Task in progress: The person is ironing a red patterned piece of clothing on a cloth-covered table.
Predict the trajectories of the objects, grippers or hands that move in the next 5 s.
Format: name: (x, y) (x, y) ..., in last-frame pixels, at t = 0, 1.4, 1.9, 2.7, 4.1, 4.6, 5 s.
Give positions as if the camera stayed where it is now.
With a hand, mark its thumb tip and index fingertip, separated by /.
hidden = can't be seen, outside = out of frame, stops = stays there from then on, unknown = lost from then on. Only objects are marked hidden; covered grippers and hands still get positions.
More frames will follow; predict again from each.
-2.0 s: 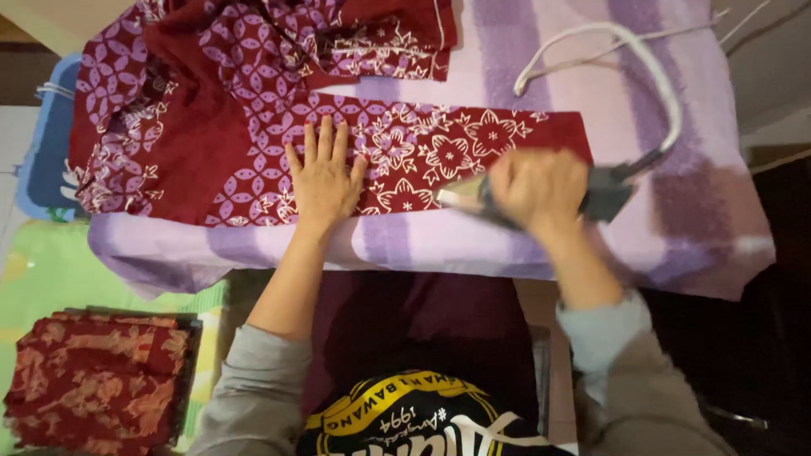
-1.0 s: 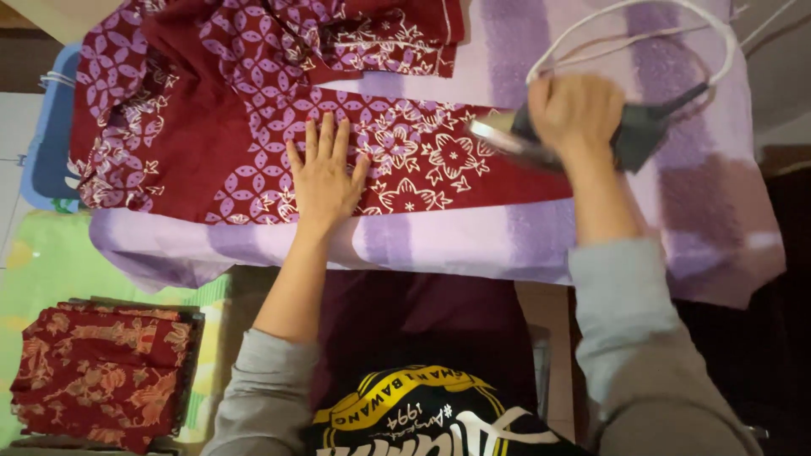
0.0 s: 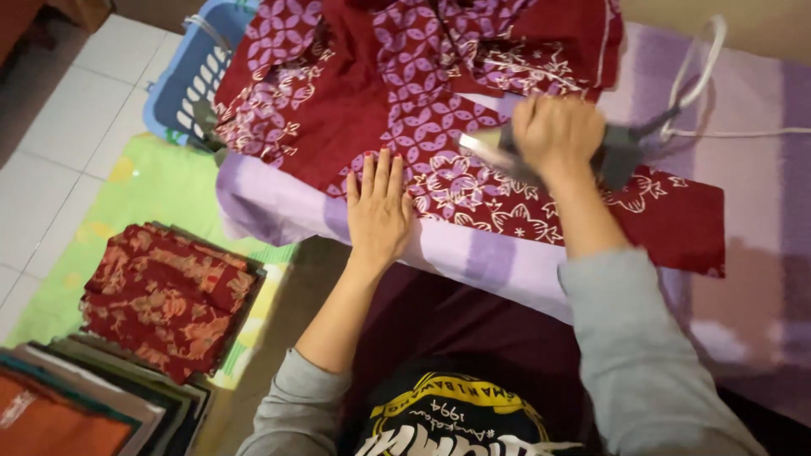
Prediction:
dark gray corded iron: (554, 155) (378, 194) (463, 134) (544, 236) (762, 164) (763, 177) (763, 177)
red and purple batik garment: (412, 108) (391, 107) (391, 107) (412, 104) (440, 90) (415, 106) (409, 125)
left hand: (408, 196)/(398, 158) (262, 241)/(219, 222) (292, 215)/(249, 193) (485, 134)/(477, 115) (418, 196)/(432, 181) (314, 169)/(325, 146) (241, 195)/(239, 170)
right hand: (526, 98)/(539, 120) (319, 178)/(341, 189) (423, 102)/(444, 122) (510, 200)/(519, 222) outside/(806, 129) (617, 249)/(623, 213) (668, 310)/(662, 289)

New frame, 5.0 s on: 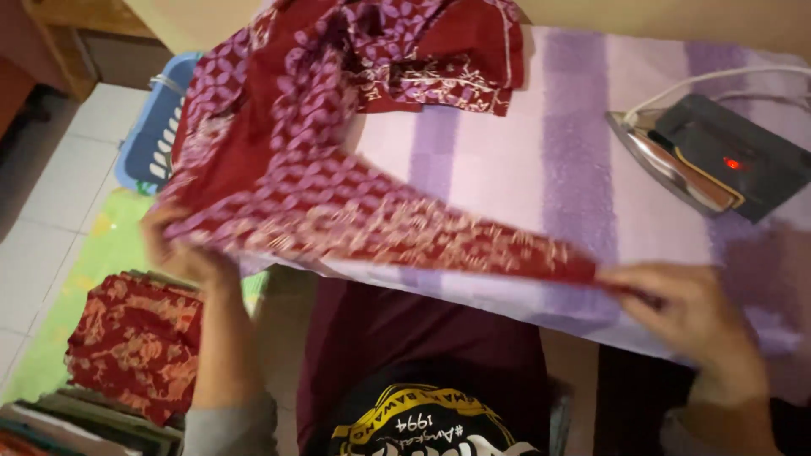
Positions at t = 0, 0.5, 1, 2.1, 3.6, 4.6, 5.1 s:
dark gray corded iron: (712, 158) (712, 158) (711, 134) (584, 235) (547, 224) (437, 193) (386, 182)
red and purple batik garment: (329, 158) (376, 157) (377, 130) (371, 133) (363, 135) (371, 143) (353, 138)
left hand: (192, 242)/(187, 220) (239, 108)/(242, 112) (428, 150)/(419, 137) (444, 189)/(454, 156) (433, 172)/(442, 149) (318, 170)/(310, 143) (274, 183)/(274, 151)
right hand: (616, 300)/(603, 280) (669, 254)/(672, 234) (706, 89)/(748, 88) (534, 243)/(584, 220) (499, 250)/(533, 214) (387, 196)/(432, 168) (329, 186)/(373, 157)

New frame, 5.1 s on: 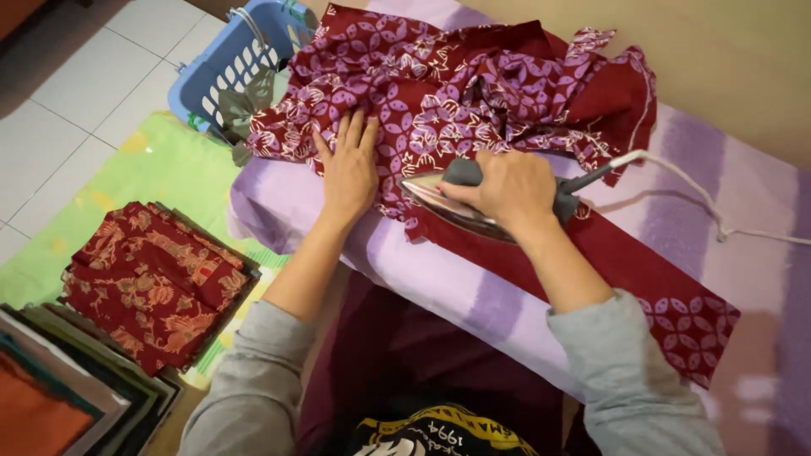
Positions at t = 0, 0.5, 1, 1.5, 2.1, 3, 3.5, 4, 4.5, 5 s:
dark gray corded iron: (488, 200) (459, 204) (456, 163) (457, 119) (544, 289) (524, 259) (491, 204) (460, 175) (464, 240) (450, 166)
left hand: (364, 155)/(375, 121) (351, 159)/(361, 122) (350, 157)/(359, 123) (350, 158)/(357, 122) (402, 192)/(400, 172) (395, 212)/(395, 212) (374, 195)/(373, 196) (364, 197)/(365, 200) stops
right hand: (439, 188)/(488, 172) (410, 190)/(461, 181) (406, 141)/(457, 141) (417, 91)/(465, 93) (506, 270)/(562, 269) (479, 246)/(533, 238) (449, 188)/(500, 187) (412, 168)/(465, 159) (411, 220)/(465, 218) (413, 179)/(465, 174)

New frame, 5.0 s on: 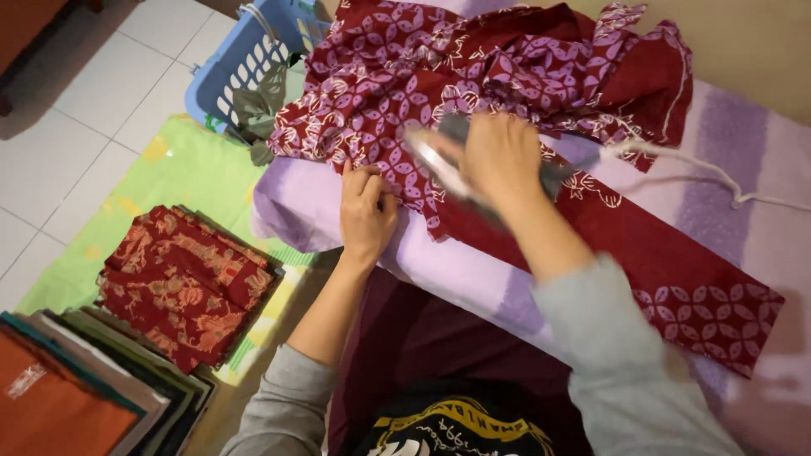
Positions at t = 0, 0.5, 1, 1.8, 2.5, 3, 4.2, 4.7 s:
dark gray corded iron: (482, 165) (488, 129) (566, 282) (494, 168) (558, 271) (611, 312) (738, 310) (680, 323)
red and purple batik garment: (482, 120) (485, 132) (483, 133) (479, 125) (480, 140) (490, 137) (502, 126) (495, 130)
left hand: (386, 199)/(387, 203) (382, 194)/(384, 198) (381, 196)/(381, 198) (380, 193)/(381, 194) (379, 193)/(380, 197) (522, 168)/(507, 130) (442, 127)/(443, 96) (436, 124)/(440, 97)
right hand: (443, 180)/(497, 172) (441, 109)/(492, 107) (517, 262)/(577, 261) (443, 154)/(489, 148) (514, 252)/(563, 240) (591, 286)/(621, 277) (669, 304)/(724, 297) (620, 299)/(675, 302)

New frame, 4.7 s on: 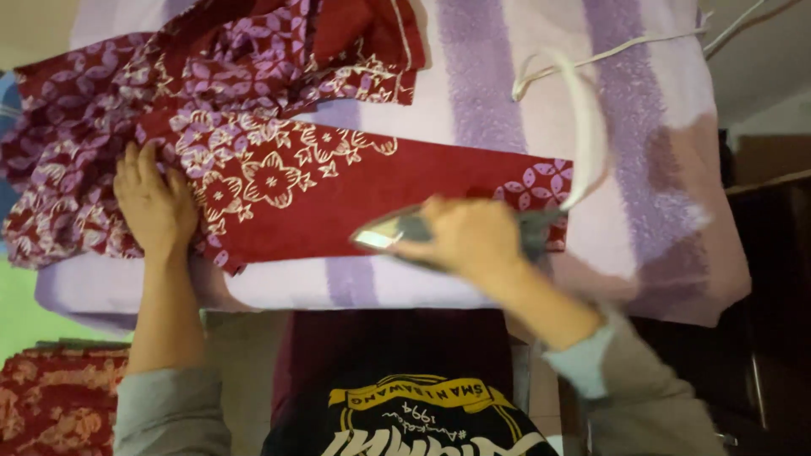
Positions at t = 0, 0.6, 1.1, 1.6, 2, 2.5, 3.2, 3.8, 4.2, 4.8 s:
dark gray corded iron: (454, 237) (352, 304) (262, 329) outside outside (195, 320) (414, 269) (485, 287) (489, 288) (503, 198)
red and purple batik garment: (241, 139) (221, 156) (218, 163) (247, 159) (237, 156) (234, 153) (230, 154) (224, 148) (226, 149) (252, 155)
left hand: (169, 169)/(152, 143) (190, 184)/(177, 155) (174, 198)/(166, 172) (158, 213)/(151, 175) (142, 217)/(97, 173) (132, 209)/(113, 170) (129, 208)/(115, 170) (127, 192)/(99, 165) (184, 187)/(138, 159) (145, 161)/(127, 143)
right hand: (390, 247)/(447, 218) (365, 275)/(417, 229) (289, 309)/(348, 258) (258, 244)/(316, 205) (162, 148)/(228, 125) (280, 266)/(334, 230) (403, 252)/(462, 222) (435, 284)/(484, 243) (424, 278)/(475, 240) (472, 96)/(537, 94)

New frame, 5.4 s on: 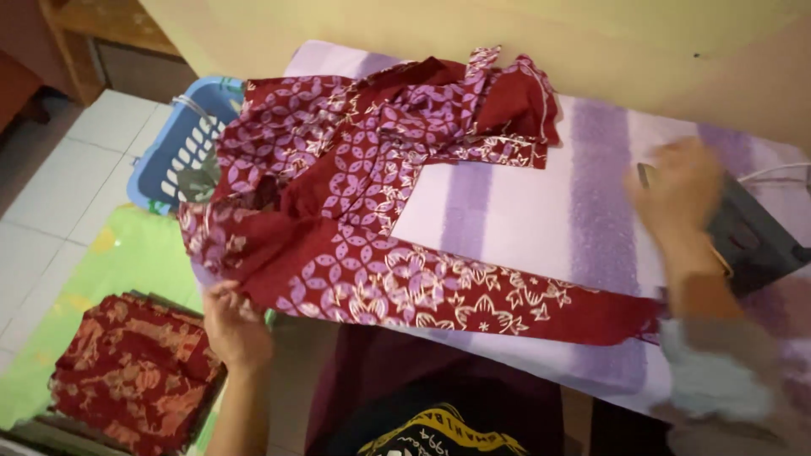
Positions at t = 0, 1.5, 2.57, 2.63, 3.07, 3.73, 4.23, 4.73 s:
red and purple batik garment: (367, 203) (376, 266) (396, 256) (405, 248) (405, 236) (412, 246) (464, 118) (442, 64)
left hand: (237, 288)/(233, 288) (203, 337)/(223, 316) (176, 328)/(203, 299) (173, 325)/(200, 296) (168, 339)/(187, 310) (236, 337)/(241, 327) unknown
right hand: (625, 171)/(651, 160) (665, 119)/(666, 102) unknown

